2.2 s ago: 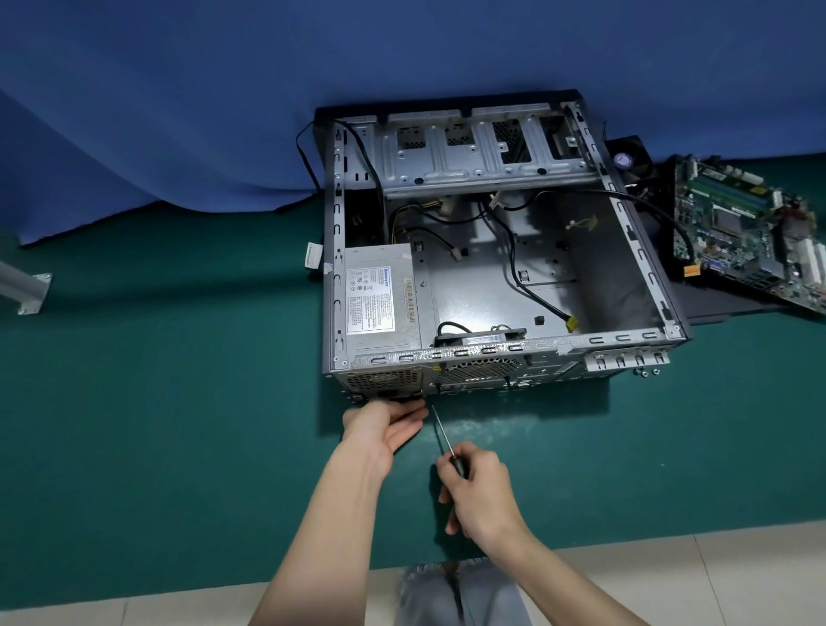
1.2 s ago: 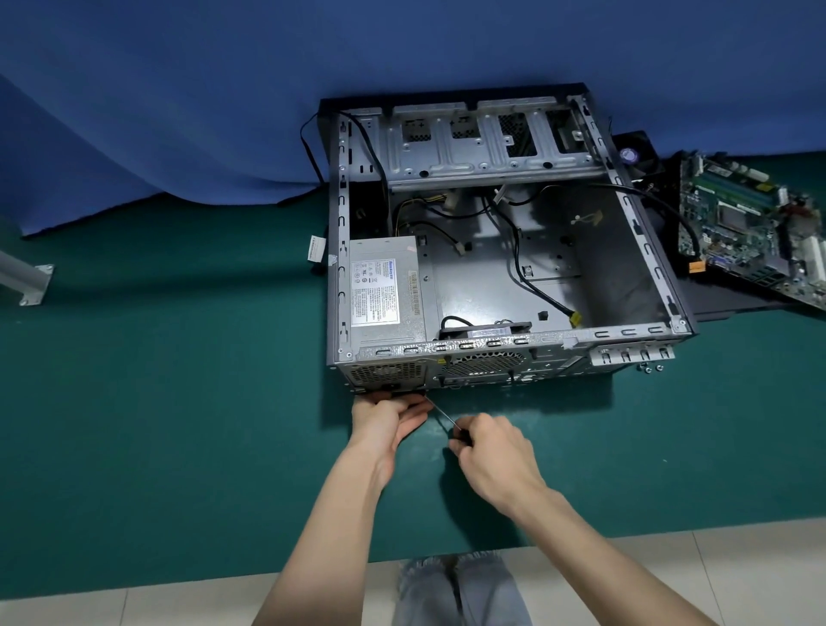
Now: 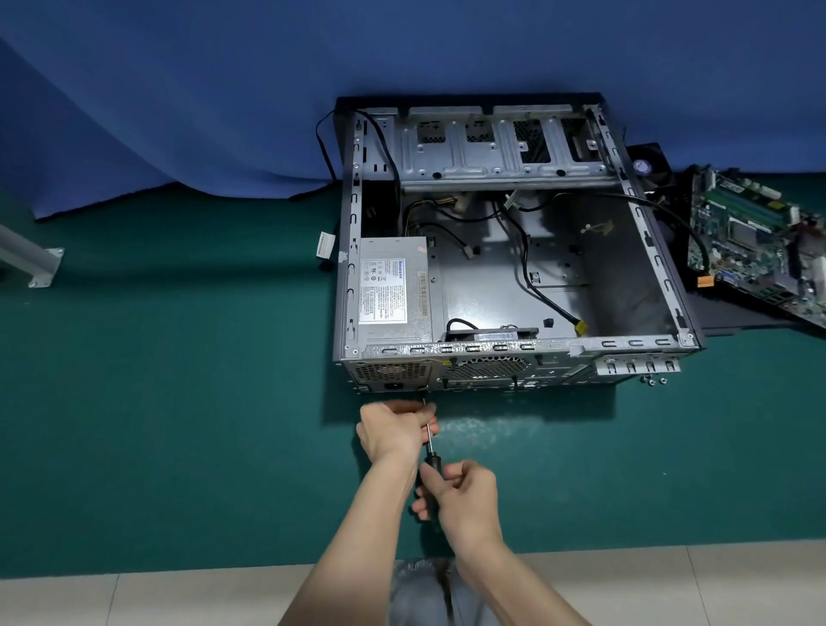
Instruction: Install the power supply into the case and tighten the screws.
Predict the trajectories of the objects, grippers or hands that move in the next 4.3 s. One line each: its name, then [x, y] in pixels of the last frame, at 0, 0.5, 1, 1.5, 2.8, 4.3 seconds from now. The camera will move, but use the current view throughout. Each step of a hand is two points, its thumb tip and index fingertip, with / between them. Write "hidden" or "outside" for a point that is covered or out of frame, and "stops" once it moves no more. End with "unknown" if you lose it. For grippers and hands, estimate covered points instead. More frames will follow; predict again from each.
green-handled screwdriver: [432, 458] [428, 460] [432, 463] [423, 470] [413, 473] [430, 466]
left hand: [434, 409]/[427, 410] [432, 405]/[426, 405] [432, 410]/[431, 412] [428, 444]/[430, 430] [461, 342]/[426, 374] [413, 259]/[405, 225]
right hand: [426, 470]/[440, 479] [418, 459]/[421, 470] [416, 464]/[433, 467] [405, 482]/[402, 472] [413, 474]/[424, 490] [419, 459]/[438, 460]

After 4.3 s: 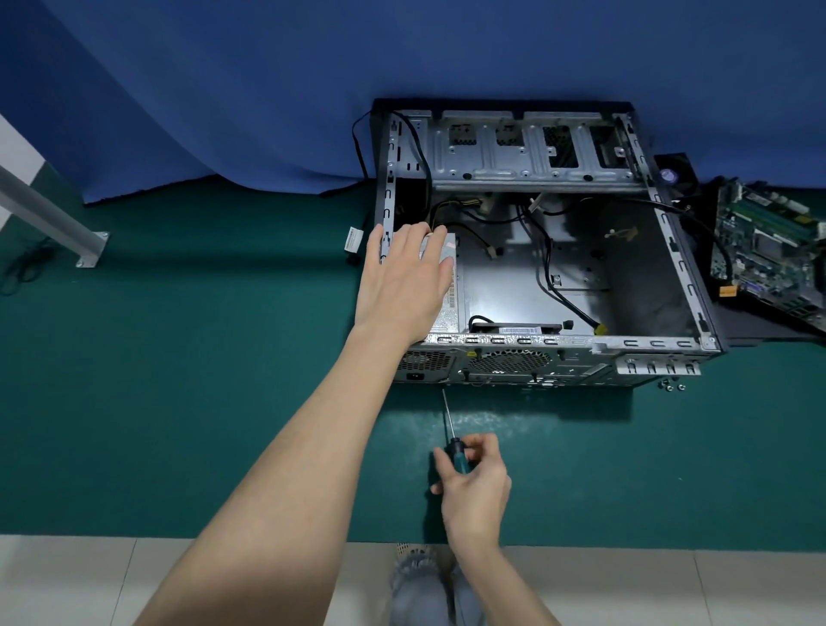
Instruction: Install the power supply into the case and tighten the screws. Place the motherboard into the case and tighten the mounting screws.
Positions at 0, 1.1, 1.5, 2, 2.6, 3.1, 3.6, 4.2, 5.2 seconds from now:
green-handled screwdriver: [456, 447] [608, 466] outside [804, 274] outside stops
green motherboard: [779, 256] [779, 256] [779, 256] [779, 256] [793, 259] outside [714, 150] [615, 183] [616, 181]
yellow and black power cable bundle: [449, 208] [449, 208] [449, 208] [449, 208] [449, 208] [449, 208] [449, 208] [447, 229] [437, 192]
left hand: [443, 254]/[436, 222] [447, 254]/[442, 213] [532, 270]/[530, 245] [705, 248]/[663, 281] [699, 253]/[678, 284] [559, 284]/[554, 292] [481, 253]/[483, 234] [480, 234]/[461, 239] [432, 196]/[428, 203]
right hand: [437, 449]/[456, 451] [561, 479]/[591, 482] [767, 415]/[779, 412] [716, 321]/[725, 317] [808, 302]/[791, 273] outside [757, 222]/[760, 170] [653, 267]/[614, 227] [613, 262]/[612, 224]

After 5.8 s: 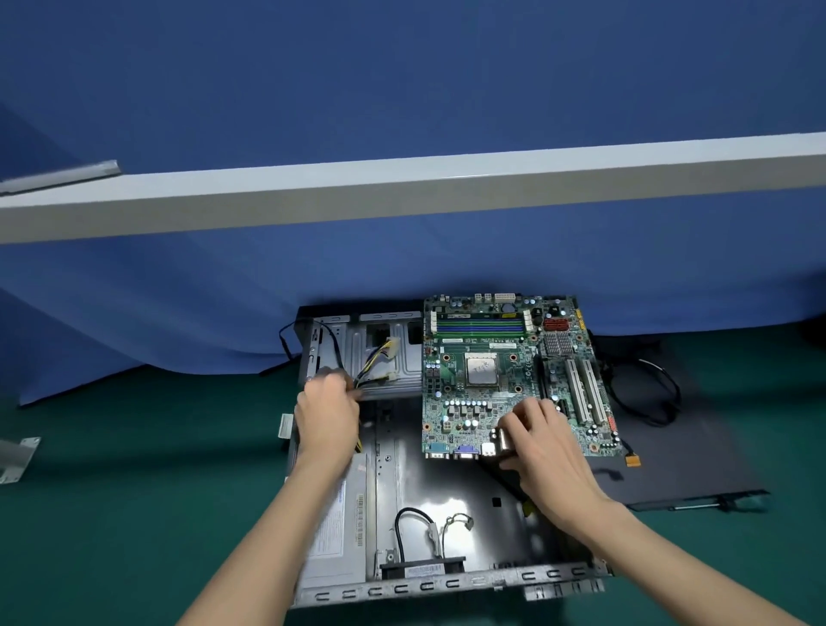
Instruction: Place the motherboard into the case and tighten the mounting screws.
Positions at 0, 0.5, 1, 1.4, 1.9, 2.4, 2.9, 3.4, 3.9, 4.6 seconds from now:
green motherboard: [512, 377] [528, 361] [586, 304] [595, 306] [589, 319] [567, 332] [573, 337] [580, 318] stops
yellow and black power cable bundle: [360, 377] [352, 392] stops
black cable with yellow connector: [501, 480] [501, 480] [499, 452] [468, 354] [459, 364] [477, 461] [471, 459] [481, 375] [479, 346] [469, 356]
left hand: [345, 390]/[345, 392] [444, 484]/[463, 456] [474, 457]/[491, 439] [476, 361]/[470, 364] [457, 354]/[452, 359] [469, 500]/[435, 477] [464, 496]/[487, 460] [478, 385]/[476, 369] [471, 350]/[464, 357] [469, 349]/[462, 364]
right hand: [520, 478]/[515, 446] [545, 424]/[539, 400] [608, 366]/[617, 332] [611, 360]/[622, 329] [605, 375]/[617, 347] [589, 390]/[596, 356] [595, 395]/[601, 365] [594, 370]/[605, 342] [597, 367]/[605, 335] [588, 370]/[599, 340]

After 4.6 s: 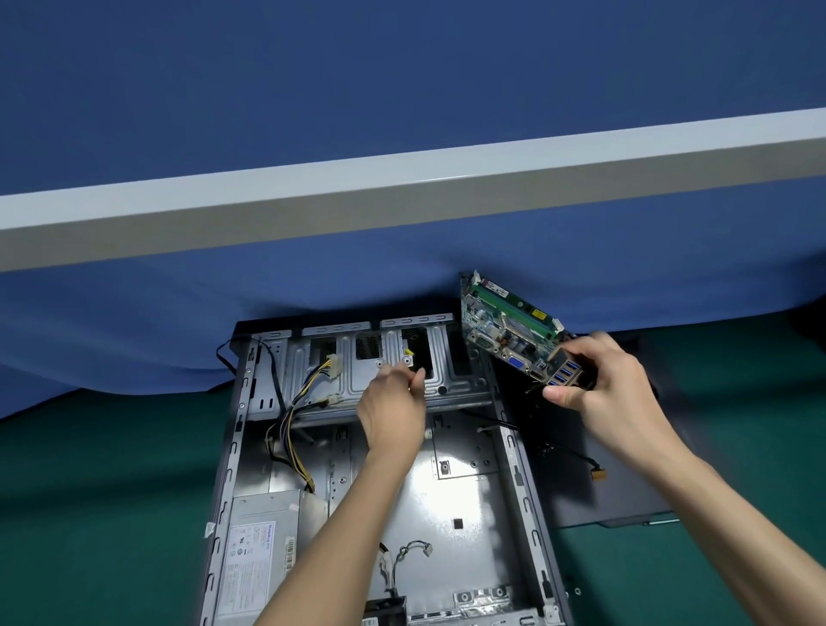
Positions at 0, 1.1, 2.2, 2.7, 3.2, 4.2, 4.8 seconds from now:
green motherboard: [523, 334] [523, 347] [451, 463] [373, 558] [377, 502] [409, 495] [414, 493]
black cable with yellow connector: [412, 377] [420, 386] hidden [430, 382] stops
short black cable with white connector: [383, 551] [383, 551] [367, 584] [346, 607] [350, 618] [354, 611] [362, 566]
left hand: [418, 365]/[413, 380] [425, 391]/[423, 376] [376, 577]/[380, 571] [362, 589]/[371, 583] [361, 604]/[364, 606] [362, 602]/[359, 597] [365, 573]/[366, 579]
right hand: [540, 392]/[550, 359] [544, 414]/[555, 385] [521, 604]/[509, 568] outside/[401, 622] [387, 573]/[389, 519] [397, 578]/[398, 532] [414, 555]/[408, 542]

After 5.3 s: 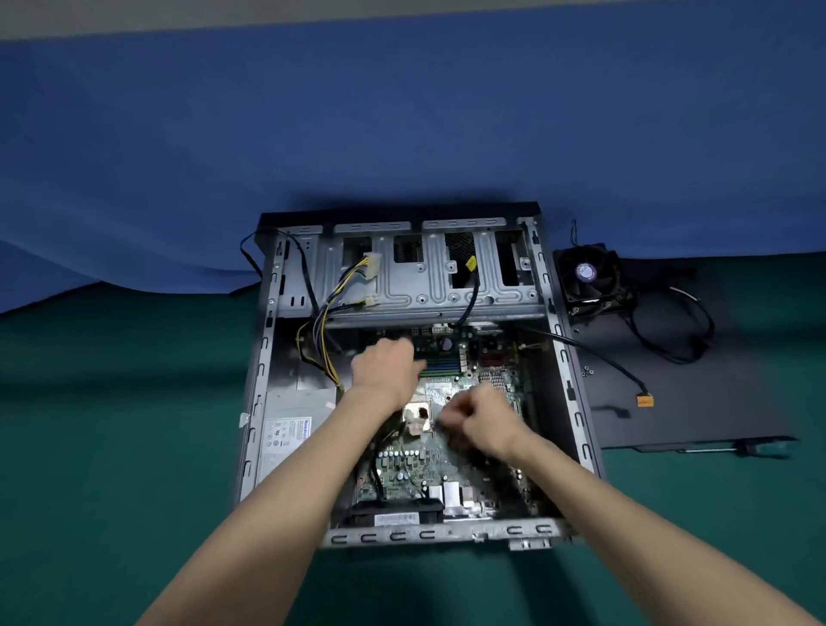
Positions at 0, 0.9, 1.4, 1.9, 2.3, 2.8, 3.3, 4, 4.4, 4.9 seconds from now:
black cable with yellow connector: [472, 297] [472, 297] [472, 297] [472, 297] [472, 297] [462, 311] stops
thin black front-panel cable: hidden [448, 344] [446, 367] [460, 268] [462, 268] [460, 292] [469, 312] stops
left hand: [420, 358]/[401, 351] [434, 317]/[438, 323] [414, 374]/[423, 346] [491, 274]/[471, 240] [466, 271]/[451, 246] [421, 280]/[438, 253] [394, 381]/[406, 341] [413, 370]/[402, 339] [414, 369]/[404, 335] [420, 361]/[412, 338]
right hand: [443, 416]/[443, 422] [452, 335]/[454, 323] [451, 366]/[447, 371] [471, 279]/[474, 284] [482, 276]/[478, 270] [454, 282]/[449, 282] [458, 475]/[454, 470] [440, 481]/[439, 484] [445, 471]/[445, 481] [463, 491]/[437, 483]

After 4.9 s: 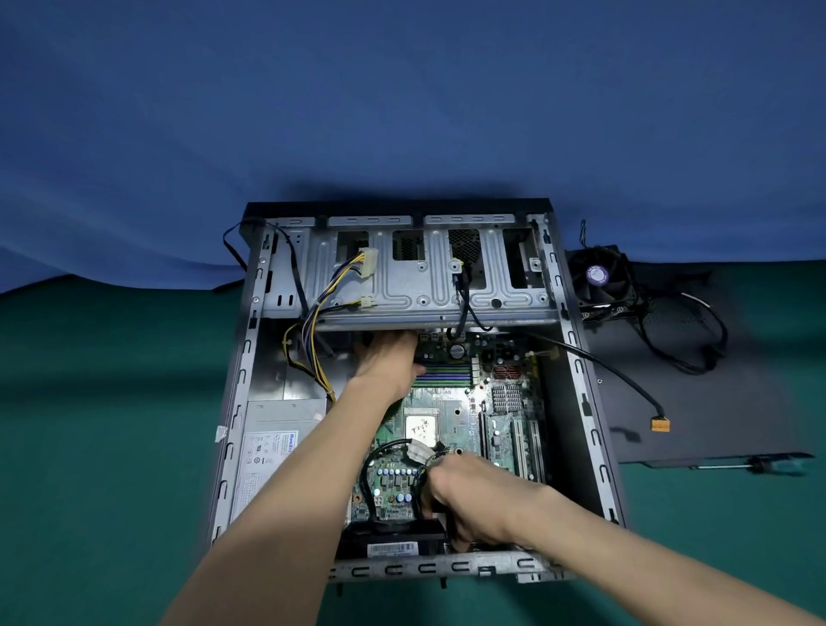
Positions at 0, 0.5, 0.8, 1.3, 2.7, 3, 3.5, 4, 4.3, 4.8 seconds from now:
short black cable with white connector: [382, 448] [382, 448] [382, 448] [382, 448] [407, 459] [411, 444] [441, 467] stops
left hand: [418, 367]/[409, 341] [420, 365]/[415, 332] [416, 370]/[419, 329] [418, 377]/[417, 330] [411, 472]/[409, 460] [418, 458]/[416, 419] [490, 383]/[465, 355] [505, 405]/[463, 348] [515, 411]/[479, 329] [492, 502]/[471, 485]
right hand: [464, 511]/[435, 502] [468, 504]/[436, 501] [493, 415]/[499, 421] [504, 445]/[506, 451] [463, 512]/[442, 505] [478, 480]/[457, 469] [549, 331]/[551, 320] stops

